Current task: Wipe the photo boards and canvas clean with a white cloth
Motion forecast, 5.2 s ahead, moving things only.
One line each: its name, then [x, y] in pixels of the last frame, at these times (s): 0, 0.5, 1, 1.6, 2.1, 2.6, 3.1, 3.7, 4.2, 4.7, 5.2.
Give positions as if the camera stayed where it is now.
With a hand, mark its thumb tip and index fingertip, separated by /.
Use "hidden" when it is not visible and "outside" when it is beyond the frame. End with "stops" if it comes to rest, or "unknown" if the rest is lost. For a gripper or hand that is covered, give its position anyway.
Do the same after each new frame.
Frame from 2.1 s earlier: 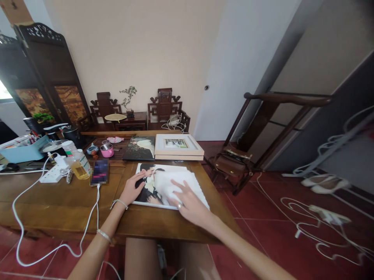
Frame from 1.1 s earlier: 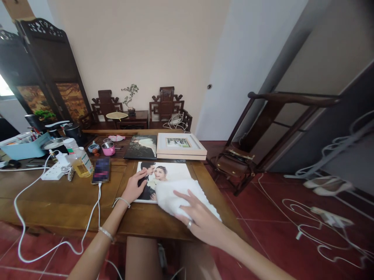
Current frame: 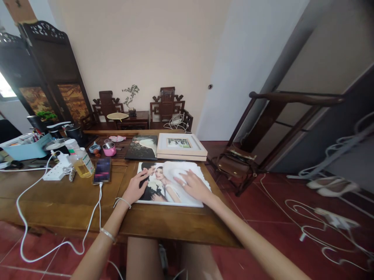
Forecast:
white cloth: [185, 180] [173, 195] [167, 177] [175, 172] [174, 169] [185, 183] [183, 172] [186, 195] [163, 172] [189, 179] [166, 195]
left hand: [148, 181]/[152, 174] [147, 181]/[151, 173] [142, 174]/[147, 167] [148, 181]/[152, 174] [148, 182]/[152, 174] [148, 181]/[151, 172] [148, 181]/[151, 172] [148, 181]/[151, 172] [143, 177]/[147, 170] [144, 179]/[149, 172] [132, 167]/[133, 161]
right hand: [175, 179]/[172, 178] [168, 211]/[164, 212] [156, 189]/[154, 188] [166, 170]/[164, 173] [168, 167]/[166, 168] [177, 194]/[175, 193] [176, 175]/[173, 174] [183, 206]/[182, 209] [154, 182]/[152, 181] [181, 182]/[178, 181] [167, 212]/[163, 212]

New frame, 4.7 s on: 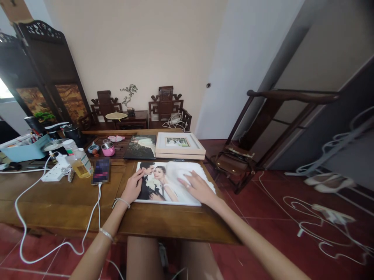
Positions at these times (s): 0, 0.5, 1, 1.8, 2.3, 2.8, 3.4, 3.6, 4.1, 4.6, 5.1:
white cloth: [188, 178] [164, 194] [166, 175] [214, 201] [218, 164] [192, 184] [184, 173] [183, 171] [188, 183] [193, 195] [181, 167]
wedding photo board with white back and wooden stand: [166, 184] [166, 184] [167, 183] [176, 183] [165, 189] [164, 185] stops
left hand: [143, 178]/[148, 172] [130, 167]/[132, 161] [122, 148]/[130, 140] [147, 176]/[148, 174] [143, 177]/[144, 177] [147, 176]/[142, 177] [148, 184]/[147, 174] [145, 181]/[146, 172] stops
right hand: [179, 181]/[176, 180] [165, 211]/[162, 212] [159, 200]/[151, 190] [232, 169]/[206, 168] [217, 180]/[217, 179] [198, 199]/[184, 198] [188, 186]/[174, 183] [186, 186]/[172, 183] [191, 200]/[176, 197] [194, 213]/[183, 213] [178, 176]/[172, 173]

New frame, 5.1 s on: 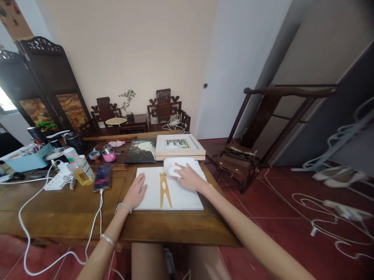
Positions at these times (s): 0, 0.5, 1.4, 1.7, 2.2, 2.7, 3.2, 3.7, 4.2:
white cloth: [182, 170] [198, 203] [181, 192] [172, 175] [170, 185] [171, 193] [166, 173] [166, 188] [160, 198]
left hand: [147, 185]/[147, 175] [147, 186]/[147, 176] [146, 184]/[147, 176] [145, 184]/[147, 175] [145, 184]/[148, 176] [145, 184]/[148, 176] [144, 184]/[147, 175] [144, 185]/[147, 176] [136, 177]/[139, 170]
right hand: [179, 179]/[173, 176] [206, 226]/[192, 225] [181, 209]/[169, 206] [168, 188]/[158, 182] [169, 202]/[159, 198] [170, 210]/[159, 209] [158, 185]/[151, 180] [162, 206]/[153, 202] [153, 214]/[144, 209]

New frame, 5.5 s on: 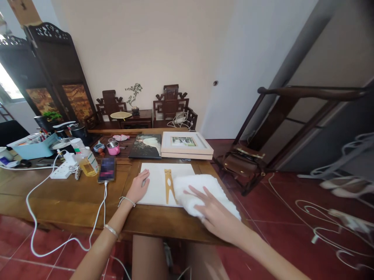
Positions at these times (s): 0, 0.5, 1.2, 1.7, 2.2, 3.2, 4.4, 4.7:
white cloth: [202, 196] [187, 168] [189, 170] [203, 204] [187, 171] [180, 202] [175, 173] [172, 179]
right hand: [205, 214]/[195, 214] [193, 180]/[177, 178] [194, 184]/[179, 180] [217, 228]/[192, 224] [190, 184]/[176, 179] [180, 223]/[167, 220] [173, 185]/[162, 181] [168, 196]/[158, 192]

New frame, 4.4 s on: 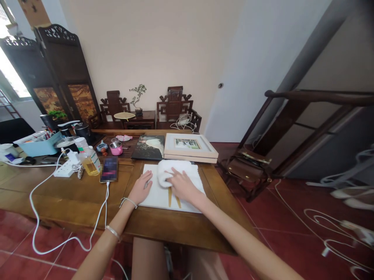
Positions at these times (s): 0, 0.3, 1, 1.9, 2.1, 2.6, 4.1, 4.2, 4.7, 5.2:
white cloth: [178, 175] [175, 181] [169, 175] [158, 164] [175, 168] [208, 205] [197, 180] [206, 198] [193, 173] [206, 204]
left hand: [152, 181]/[155, 174] [152, 181]/[155, 174] [147, 174]/[151, 168] [152, 181]/[159, 179] stops
right hand: [176, 187]/[164, 182] [171, 199]/[161, 194] [161, 189]/[153, 184] [152, 173]/[146, 171] [170, 173]/[161, 170] [218, 231]/[197, 226] [202, 191]/[188, 192] [211, 209]/[194, 209] [195, 187]/[182, 182] [212, 226]/[192, 221]

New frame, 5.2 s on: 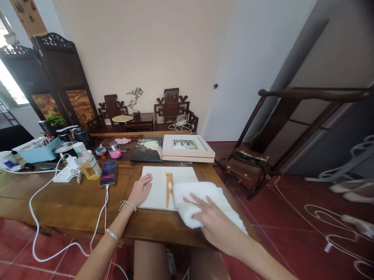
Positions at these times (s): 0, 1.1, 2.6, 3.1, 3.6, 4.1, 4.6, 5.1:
white cloth: [204, 204] [180, 178] [173, 180] [174, 202] [159, 167] [194, 176] [196, 183] [206, 202]
left hand: [152, 184]/[155, 178] [152, 184]/[154, 177] [149, 183]/[152, 174] [148, 179]/[149, 170] [150, 183]/[156, 177] stops
right hand: [210, 226]/[191, 222] [177, 192]/[166, 189] [166, 193]/[159, 189] [174, 223]/[162, 220] [149, 176]/[148, 171] [196, 190]/[185, 187] [200, 199]/[187, 195] [215, 227]/[198, 225]

